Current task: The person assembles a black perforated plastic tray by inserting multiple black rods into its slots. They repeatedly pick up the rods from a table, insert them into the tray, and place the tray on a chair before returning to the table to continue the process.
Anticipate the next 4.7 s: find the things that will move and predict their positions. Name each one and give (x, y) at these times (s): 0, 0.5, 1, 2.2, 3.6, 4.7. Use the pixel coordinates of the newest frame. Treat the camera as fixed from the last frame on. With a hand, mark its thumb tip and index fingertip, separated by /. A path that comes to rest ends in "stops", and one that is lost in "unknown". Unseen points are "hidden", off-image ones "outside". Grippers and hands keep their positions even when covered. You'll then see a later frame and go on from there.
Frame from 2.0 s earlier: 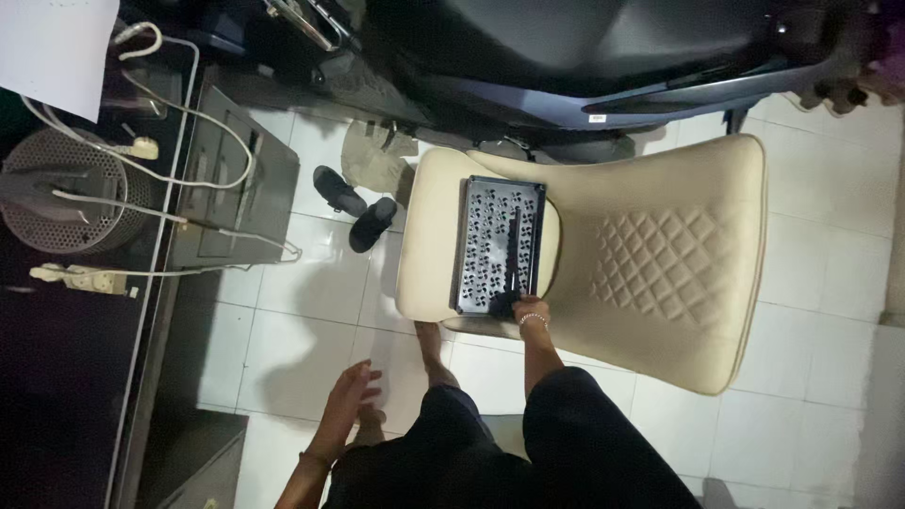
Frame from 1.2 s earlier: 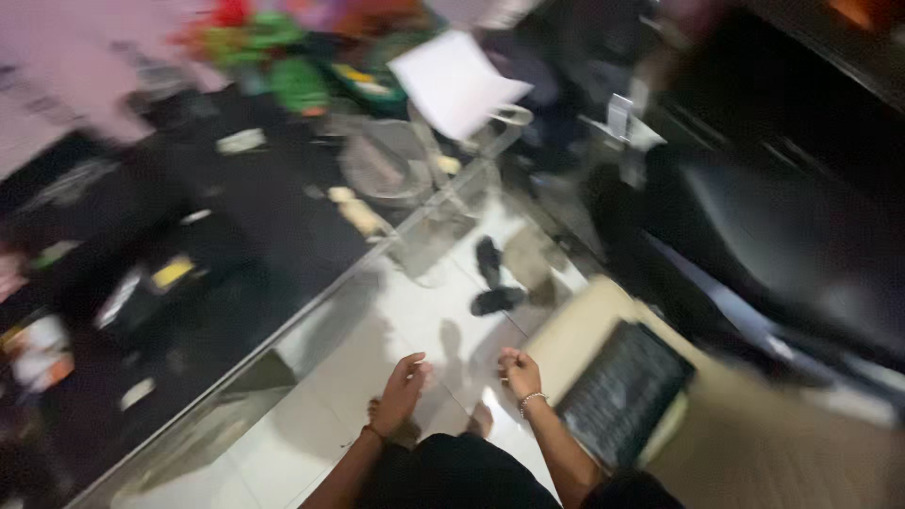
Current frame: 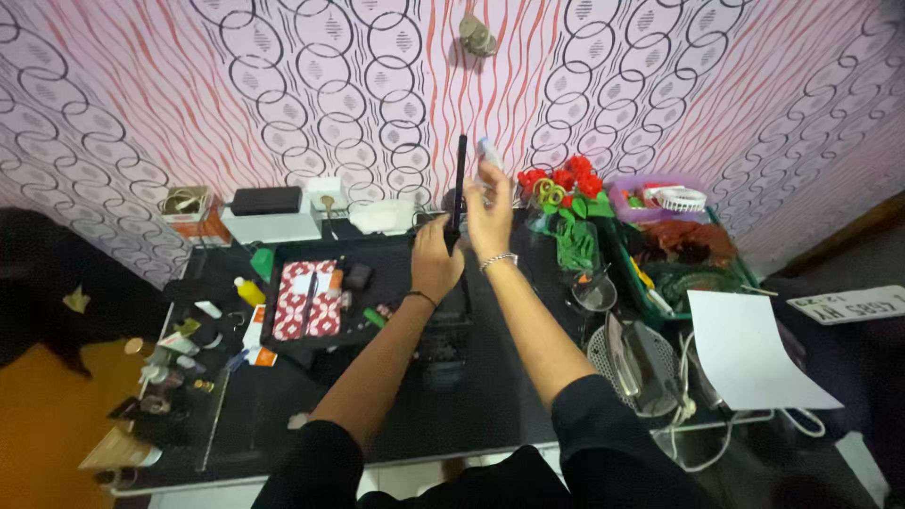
black plastic rod: (458, 187) (458, 172) (457, 169) (538, 424) outside hidden
left hand: (462, 242)/(449, 217) (465, 234)/(450, 222) (460, 231)/(447, 224) (556, 407)/(548, 400) outside outside
right hand: (469, 183)/(481, 169) (470, 146)/(462, 156) (460, 158)/(456, 146) (524, 483)/(518, 460) outside outside

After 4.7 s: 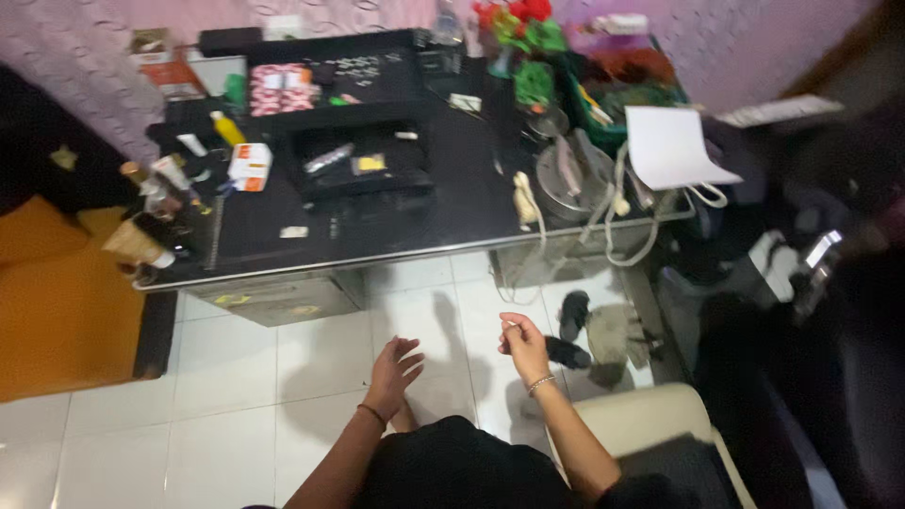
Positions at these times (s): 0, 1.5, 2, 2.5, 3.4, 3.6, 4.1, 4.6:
small green tube: (337, 100) (333, 107) (337, 94) (201, 152) (217, 257) (215, 249) stops
pink lipstick tube: (349, 99) hidden hidden (232, 155) (267, 255) (266, 261) stops
left hand: (395, 340)/(409, 343) (260, 127)/(266, 124) (250, 123)/(264, 121) (198, 146)/(214, 145) (219, 252)/(212, 247) (213, 248)/(209, 239) (193, 244)/(187, 233) (196, 123)/(196, 112)
right hand: (505, 324)/(501, 318) (332, 109)/(337, 100) (325, 90)/(335, 85) (205, 148)/(188, 131) (239, 252)/(244, 241) (243, 256)/(248, 243) (242, 235)/(247, 232) (316, 79)/(320, 70)

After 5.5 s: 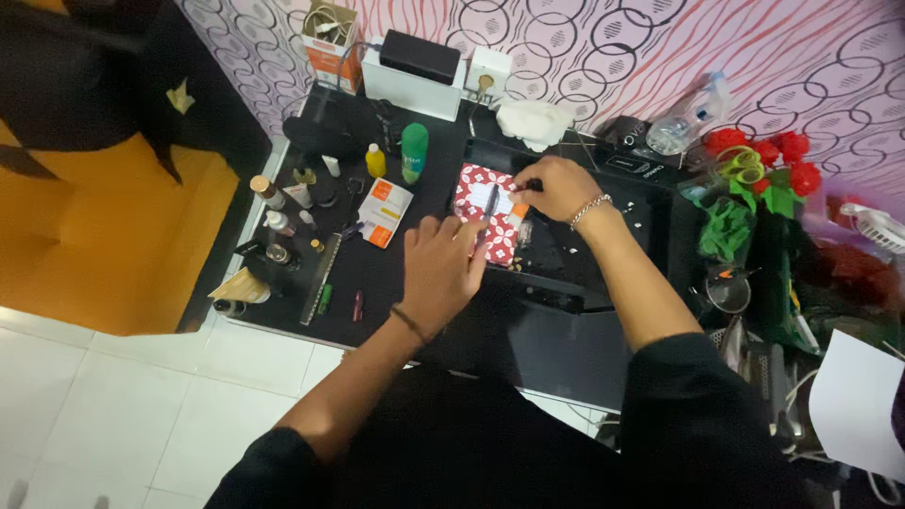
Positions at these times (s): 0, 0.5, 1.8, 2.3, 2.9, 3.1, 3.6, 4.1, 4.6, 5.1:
red and white patterned notebook: (488, 212) (479, 207) (424, 166) (372, 288) (387, 311) (369, 298) (350, 293) (356, 288) stops
dark pen: (488, 209) hidden hidden (532, 243) (532, 243) (532, 243) (532, 243) (532, 243) (532, 243) (533, 222)
small black box: (530, 184) (565, 201) hidden (580, 232) stops
left hand: (481, 253)/(479, 227) (515, 245)/(512, 227) (389, 197)/(386, 173) (280, 310)/(275, 297) (295, 324)/(297, 314) (292, 323)/(294, 311) (317, 325)/(315, 301) (319, 319)/(314, 297) (439, 258)/(440, 242) (528, 242)/(524, 214)
right hand: (516, 199)/(520, 187) (555, 209)/(553, 197) (458, 187)/(484, 115) (373, 302)/(386, 284) (393, 325)/(411, 305) (377, 314)/(391, 298) (367, 316)/(378, 303) (424, 322)/(420, 306) (614, 225)/(618, 206) (620, 271)/(633, 211)

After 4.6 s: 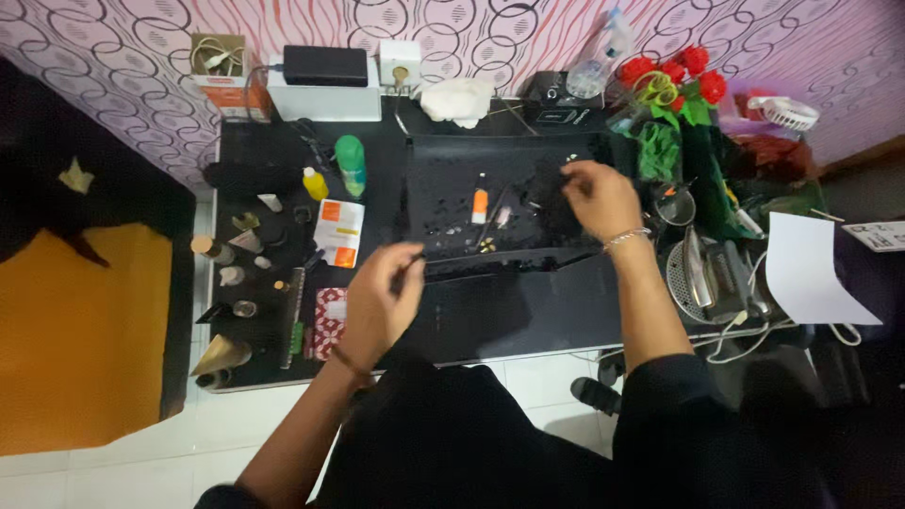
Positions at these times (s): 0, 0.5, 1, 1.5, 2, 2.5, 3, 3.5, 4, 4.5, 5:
dark pen: (492, 218) (488, 204) (352, 237) (339, 295) (330, 331) (315, 347) hidden hidden hidden (294, 344) (294, 344)
flat black wallet: hidden (584, 198) (604, 176) (389, 278) (373, 314) (362, 320) (337, 311) stops
orange and white tube: (479, 205) (479, 205) (479, 205) (479, 205) (479, 205) (479, 205) (479, 205) (475, 203) (449, 178) (357, 343) (349, 339)
left hand: (417, 269)/(414, 253) (492, 226)/(480, 200) (376, 257)/(358, 242) (343, 348)/(342, 347) (331, 341)/(311, 321) (308, 369)/(298, 355) (296, 364)/(294, 349) (369, 252)/(369, 230) (278, 319)/(275, 305) (262, 366)/(265, 357) (282, 368)/(286, 360)
right hand: (566, 187)/(565, 168) (581, 227)/(577, 169) (598, 193)/(602, 164) (423, 277)/(415, 256) (392, 322)/(394, 312) (376, 325)/(387, 312) (359, 352)/(363, 342) (472, 195)/(489, 194) (438, 170)/(447, 173) (343, 347)/(351, 337) (372, 339)/(372, 328)

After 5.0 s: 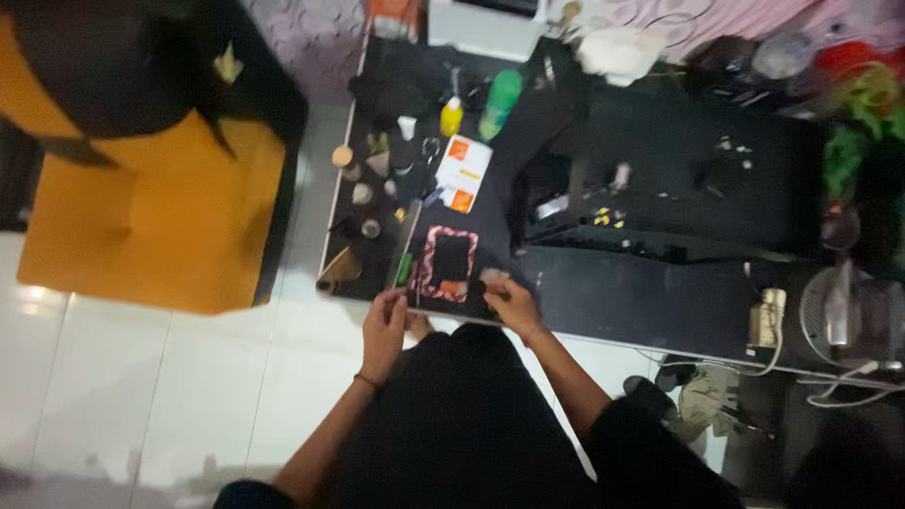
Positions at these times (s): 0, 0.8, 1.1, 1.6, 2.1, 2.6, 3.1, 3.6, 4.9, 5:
small clear pinkish bottle: (621, 175) (637, 156) (645, 147) (387, 274) (408, 254) (436, 233) hidden hidden hidden hidden
small black box: (718, 178) (726, 175) (748, 213) (454, 262) (454, 248) stops
left hand: (402, 302)/(405, 295) (690, 195)/(670, 161) (677, 164)/(677, 140) (399, 282)/(389, 264) (412, 259)/(409, 241) (433, 233)/(437, 215) (433, 222)/(431, 207) (429, 226)/(437, 212) (444, 226)/(448, 217) (443, 224)/(450, 210)
right hand: (483, 294)/(483, 283) (725, 189)/(754, 149) (809, 234)/(795, 192) (443, 286)/(441, 250) (470, 270)/(470, 243) (546, 373)/(566, 351) (568, 355)/(584, 336) (567, 354)/(580, 337) (588, 391)/(600, 379) (588, 391)/(600, 380)

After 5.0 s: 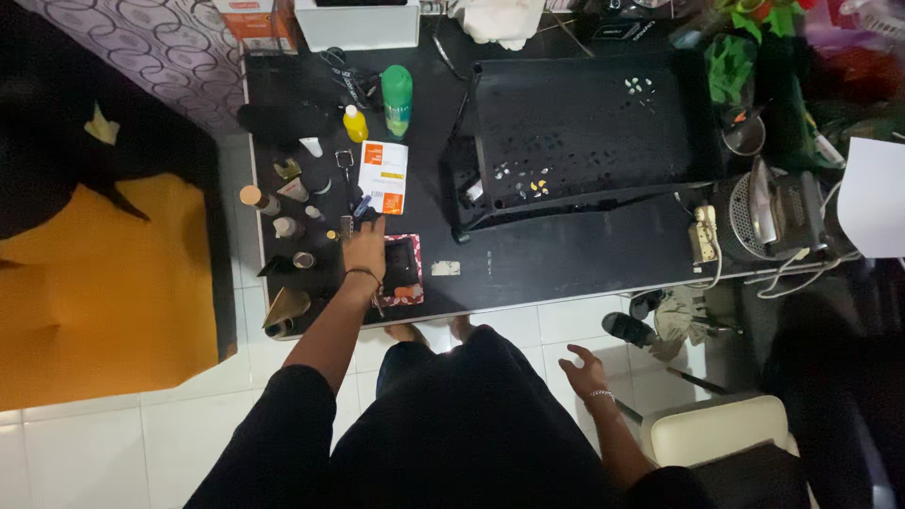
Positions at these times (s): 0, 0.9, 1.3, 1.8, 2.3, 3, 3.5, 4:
black perforated tiered tray rack: (591, 134) (591, 134) (626, 90) (661, 87) (654, 98) stops
small silvery tube: (474, 191) hidden hidden hidden hidden hidden hidden (531, 271)
left hand: (376, 238)/(380, 222) (518, 233)/(475, 196) (555, 197)/(517, 159) (564, 202)/(542, 162) (529, 257)/(518, 237) (493, 258)/(502, 262) (463, 307)/(471, 311) (448, 307)/(440, 298)
right hand: (558, 360)/(567, 345) (666, 209)/(699, 189) (714, 160)/(719, 165) (687, 197)/(694, 190) (619, 161)/(624, 151) (589, 166)/(585, 166) (540, 172)/(544, 155) (532, 287)/(535, 275)

